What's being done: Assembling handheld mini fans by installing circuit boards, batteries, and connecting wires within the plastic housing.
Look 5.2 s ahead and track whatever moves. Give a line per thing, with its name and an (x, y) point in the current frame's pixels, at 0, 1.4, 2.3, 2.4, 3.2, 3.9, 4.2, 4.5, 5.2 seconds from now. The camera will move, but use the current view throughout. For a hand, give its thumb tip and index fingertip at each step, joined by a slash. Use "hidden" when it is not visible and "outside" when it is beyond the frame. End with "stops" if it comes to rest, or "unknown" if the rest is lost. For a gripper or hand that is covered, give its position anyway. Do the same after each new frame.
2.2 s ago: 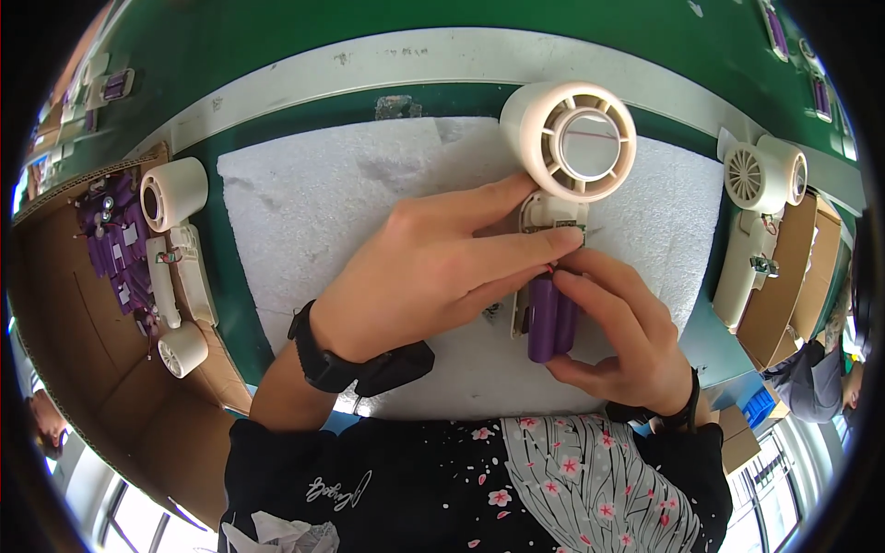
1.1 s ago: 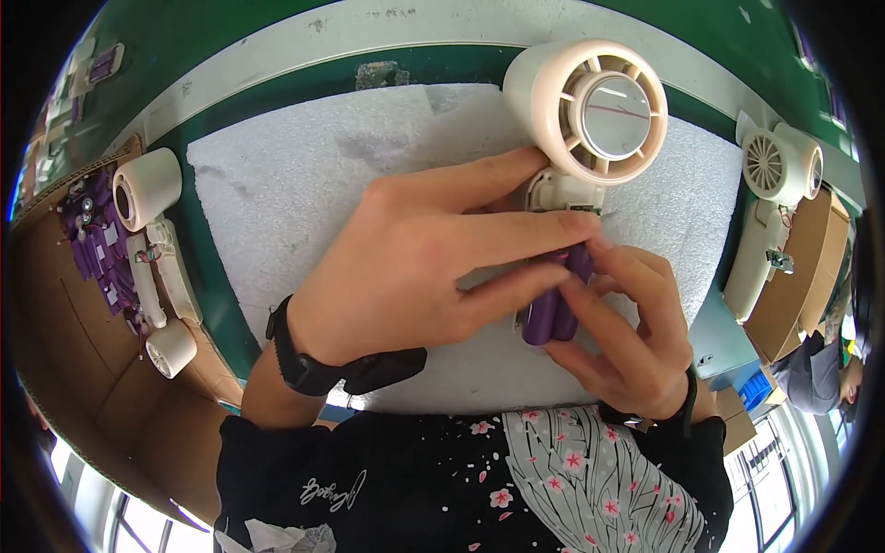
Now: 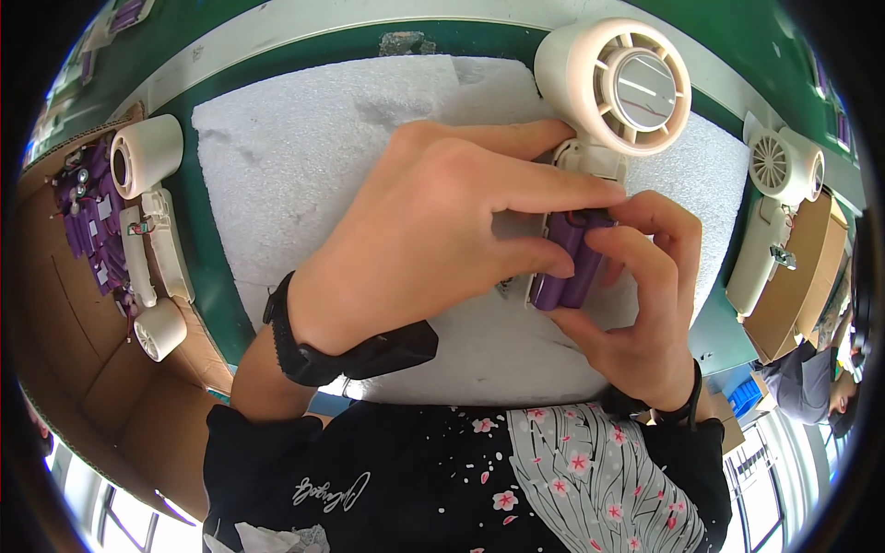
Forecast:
cream handheld fan housing: hidden hidden hidden outside (553, 281) (560, 244) (560, 244) (560, 244) (597, 196)
purple battery pack: hidden hidden hidden hidden hidden hidden (247, 461) (629, 257) (613, 319)
left hand: (542, 262)/(600, 190) (579, 131)/(605, 67) outside outside (127, 316)/(117, 318) (108, 364)/(103, 353) (142, 452)/(174, 437) (553, 309)/(522, 243) (533, 272)/(550, 238)
right hand: (561, 307)/(584, 243) (678, 59)/outside outside (597, 30)/(626, 30) (547, 314)/(558, 314) (568, 305)/(571, 305) (579, 328)/(654, 305) (562, 280)/(603, 243) (571, 268)/(597, 274)

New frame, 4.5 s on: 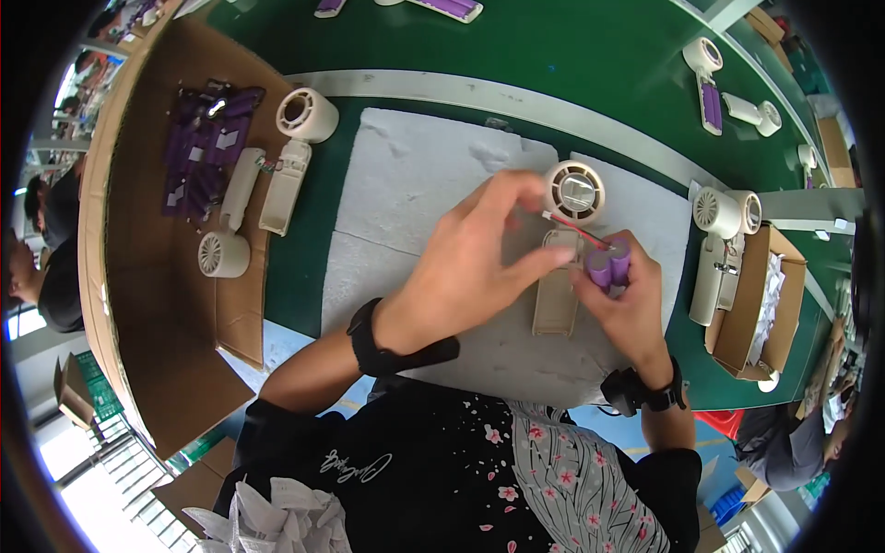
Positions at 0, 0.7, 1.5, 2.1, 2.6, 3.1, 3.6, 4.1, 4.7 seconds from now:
cream handheld fan housing: (566, 239) (587, 224) stops
purple battery pack: (608, 265) (599, 296) (592, 306) (654, 265) (644, 253) (637, 266) (619, 267) stops
small green circuit board: (539, 259) (545, 253) (557, 238) (569, 232) (552, 235) (553, 242) (548, 238) (554, 229) (561, 236)
left hand: (562, 258)/(548, 212) (547, 269)/(560, 239) (525, 261)/(563, 255) (547, 261)/(569, 244) (552, 254)/(570, 232) (557, 265)/(571, 241) (551, 264)/(563, 240) (550, 257)/(566, 221) (544, 260)/(566, 224)
right hand: (565, 281)/(592, 258) (571, 271)/(587, 262) (569, 287)/(582, 269) (594, 273)/(647, 225) (595, 266)/(626, 235) (577, 276)/(598, 254) (575, 269)/(579, 245) (582, 273)/(581, 251) (581, 275)/(581, 252)

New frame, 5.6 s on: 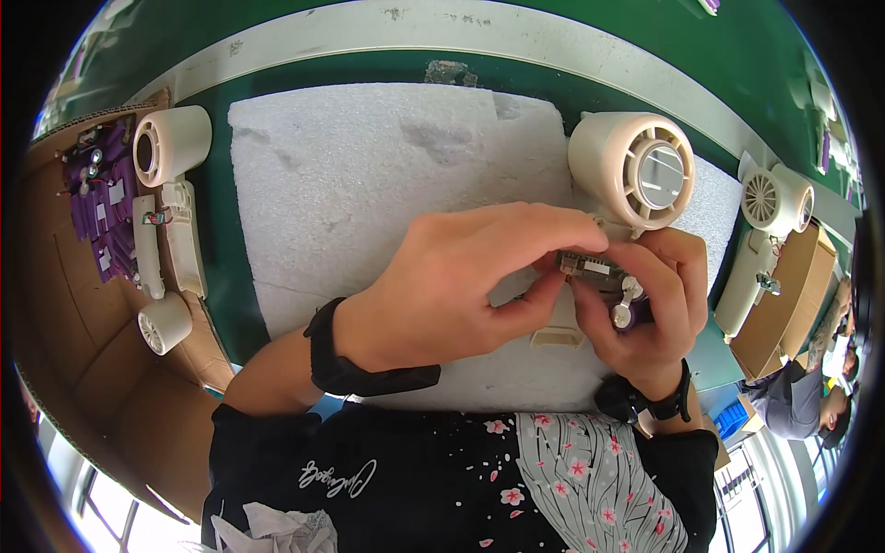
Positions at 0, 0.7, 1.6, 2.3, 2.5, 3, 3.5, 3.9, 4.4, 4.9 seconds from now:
purple battery pack: (631, 307) (636, 306) (634, 306) (635, 300) (635, 302) (648, 299) (655, 297) (647, 312) (642, 317) (640, 317)
small green circuit board: (586, 265) (600, 266) (604, 260) (604, 255) (603, 255) (608, 258) (612, 261) (597, 271) stops
right hand: (580, 274)/(608, 244) (581, 271)/(616, 237) (584, 270)/(613, 230) (585, 268)/(610, 228) (586, 268)/(611, 227) (593, 269)/(623, 234) (606, 273)/(631, 247) (601, 285)/(618, 266) (608, 290)/(619, 265) (603, 285)/(611, 258)

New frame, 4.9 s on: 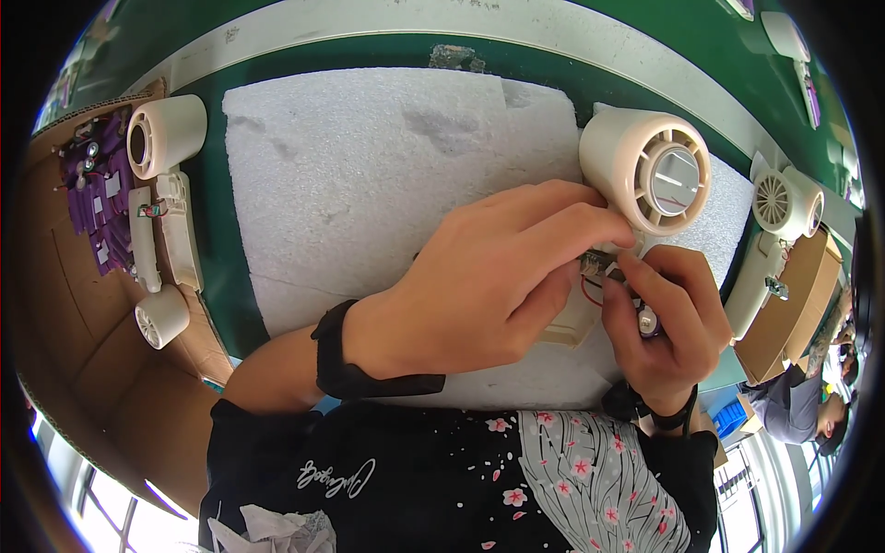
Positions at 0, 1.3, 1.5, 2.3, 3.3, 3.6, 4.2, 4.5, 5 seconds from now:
cream handheld fan housing: (618, 229) (609, 221) (596, 204) (587, 190) (586, 190) (587, 189) (585, 189) (589, 185) (555, 193)
purple battery pack: (649, 318) (649, 315) (649, 303) (638, 250) (638, 250) (640, 248) (640, 251) (640, 245) (631, 251)
small green circuit board: (604, 267) hidden hidden hidden hidden hidden hidden hidden (564, 221)
left hand: (558, 262)/(618, 238) (545, 272)/(623, 266) (536, 253)/(607, 241) (525, 240)/(594, 223) (525, 244)/(591, 225) (524, 243)/(592, 226) (527, 243)/(594, 225) (526, 242)/(593, 220) (516, 238)/(578, 221)
right hand: (612, 282)/(621, 255) (612, 331)/(633, 243) (631, 322)/(640, 238) (657, 281)/(662, 262) (656, 282)/(668, 264) (654, 280)/(666, 262) (662, 279)/(665, 269) (663, 280)/(671, 271) (785, 294)/(788, 296)

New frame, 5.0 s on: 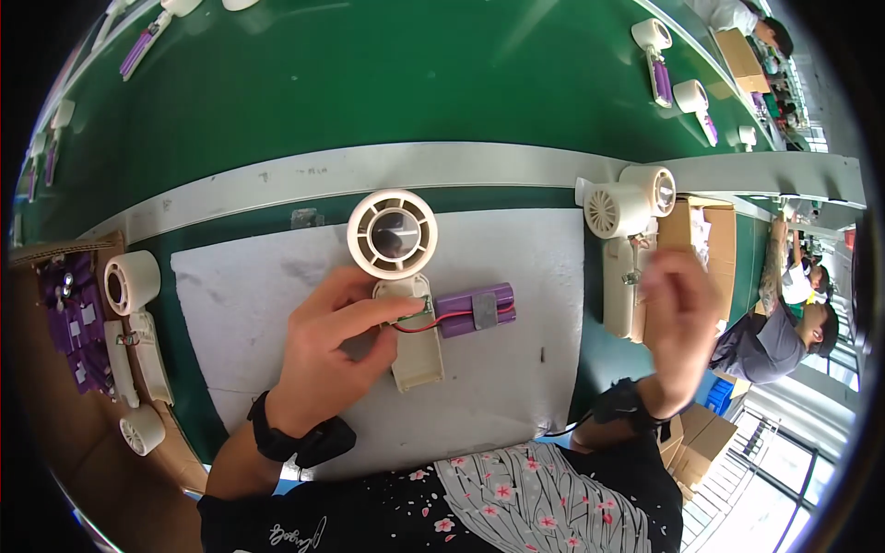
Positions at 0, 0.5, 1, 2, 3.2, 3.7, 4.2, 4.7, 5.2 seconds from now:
cream handheld fan housing: (402, 288) (418, 282) (420, 281) (423, 281) (438, 276) (438, 268) (440, 270) (439, 271) (435, 263)
purple battery pack: (474, 310) (469, 315) (493, 356) (489, 392) (440, 351) (437, 343) (443, 345) (443, 345) (437, 334)
left hand: (386, 328)/(418, 303) (396, 325)/(427, 299) (399, 324)/(429, 298) (412, 333)/(430, 300) (419, 336)/(437, 293) (419, 351)/(436, 287) (420, 350)/(437, 288) (422, 347)/(434, 289) (422, 339)/(437, 281)
right hand: (655, 277)/(658, 277) (481, 332)/(465, 283) (486, 382)/(476, 333) (506, 441)/(465, 352) (450, 381)/(454, 351) (444, 383)/(457, 353) (452, 382)/(471, 366) (446, 374)/(463, 361) (450, 367)/(445, 327)

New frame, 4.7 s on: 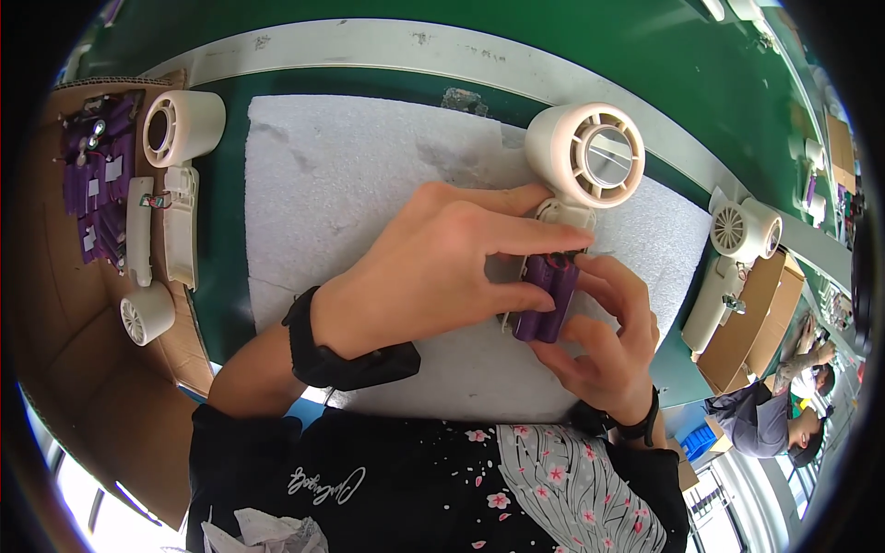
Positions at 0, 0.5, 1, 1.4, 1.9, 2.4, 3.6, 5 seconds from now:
cream handheld fan housing: (567, 217) (562, 207) (550, 199) (617, 9) outside outside outside hidden
purple battery pack: (545, 297) (538, 282) (528, 277) (613, 53) (672, 35) (672, 35) (672, 35) hidden
cream handheld fan housing: hidden hidden hidden hidden hidden (775, 52) (297, 374) (236, 486)
left hand: (536, 294)/(581, 237) (534, 285)/(581, 229) (526, 276)/(576, 220) (531, 189)/(549, 116) (513, 190)/(531, 168) (520, 191)/(535, 175) (343, 417)/(354, 388) (386, 315)/(389, 309)
right hand: (536, 329)/(567, 322) (538, 322)/(564, 280) (527, 317)/(544, 262) (621, 119)/(650, 68) (772, 62)/(785, 50) (768, 51)/(780, 55) (433, 283)/(385, 247) outside

